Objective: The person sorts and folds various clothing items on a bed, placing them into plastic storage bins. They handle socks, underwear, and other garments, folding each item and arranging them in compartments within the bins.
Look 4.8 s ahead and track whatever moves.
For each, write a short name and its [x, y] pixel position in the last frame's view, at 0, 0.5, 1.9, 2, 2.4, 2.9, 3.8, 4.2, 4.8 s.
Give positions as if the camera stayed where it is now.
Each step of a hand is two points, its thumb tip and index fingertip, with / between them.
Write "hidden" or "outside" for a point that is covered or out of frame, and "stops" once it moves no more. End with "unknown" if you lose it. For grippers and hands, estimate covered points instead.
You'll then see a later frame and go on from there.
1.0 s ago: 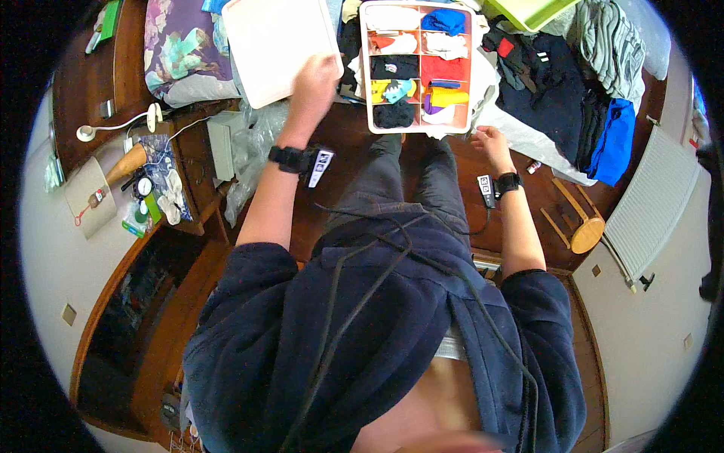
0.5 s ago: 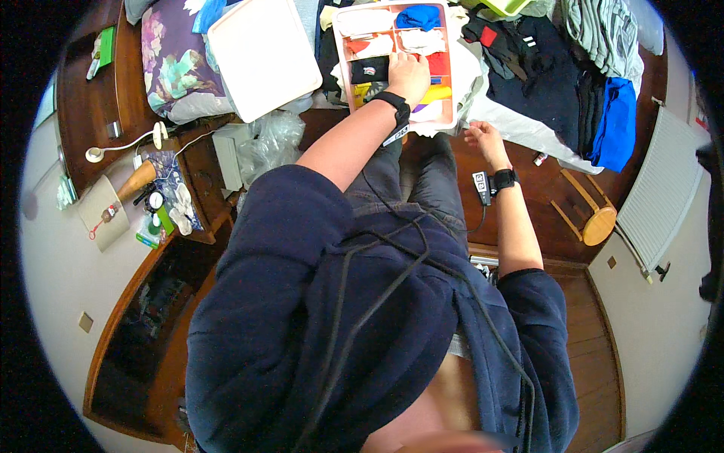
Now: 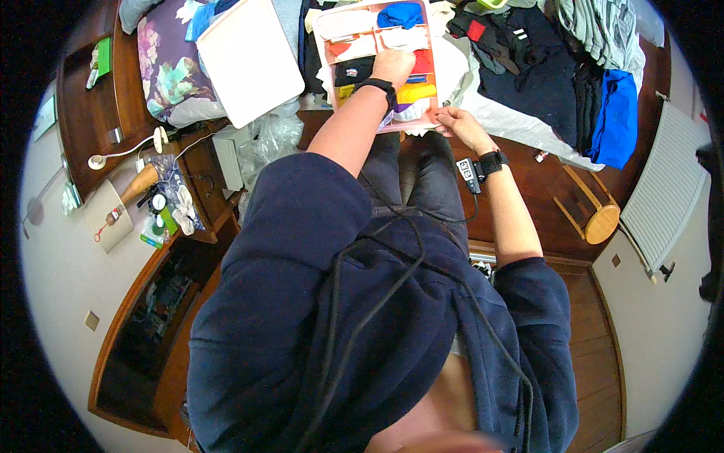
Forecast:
red socks: [420, 61] [428, 72] [509, 82] stops
yellow socks with blue label: [416, 91] hidden [432, 62] [434, 76] [454, 62] outside outside outside outside
left hand: [405, 61]/[403, 63] [415, 84]/[418, 63] [423, 38]/[422, 26] [415, 27]/[413, 19] [443, 59]/[430, 33] [349, 63]/[359, 59] [311, 159]/[317, 153] [339, 156]/[332, 154] [353, 136]/[352, 128]
right hand: [438, 116]/[432, 115] [447, 104]/[453, 77] [442, 102]/[431, 72] [444, 99]/[431, 74] [461, 63]/[463, 46] outside outside outside [453, 33]/[441, 10]

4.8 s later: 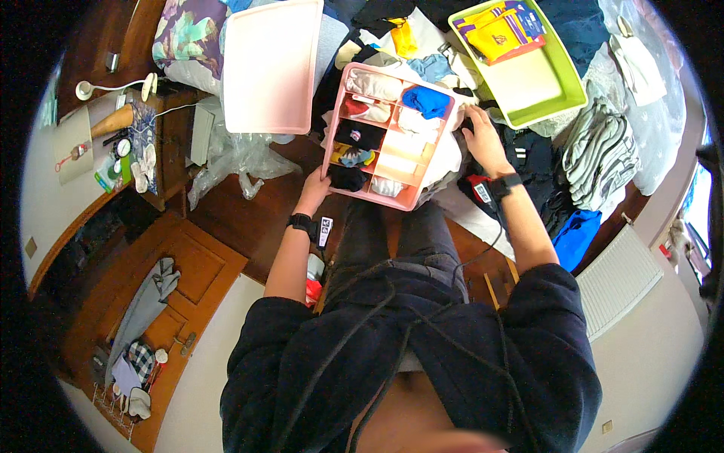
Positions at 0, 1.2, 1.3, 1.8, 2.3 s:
cream ankle sock: [465, 104] [487, 145] [486, 145] [479, 155] [479, 155]
left hand: [330, 177]/[331, 168] [336, 164]/[339, 152] [336, 163]/[340, 151] [336, 167]/[341, 153] [338, 168]/[340, 151]
right hand: [464, 130]/[466, 104] [496, 169]/[506, 160] [491, 171]/[503, 162] [392, 95]/[393, 87] [386, 90]/[395, 72]

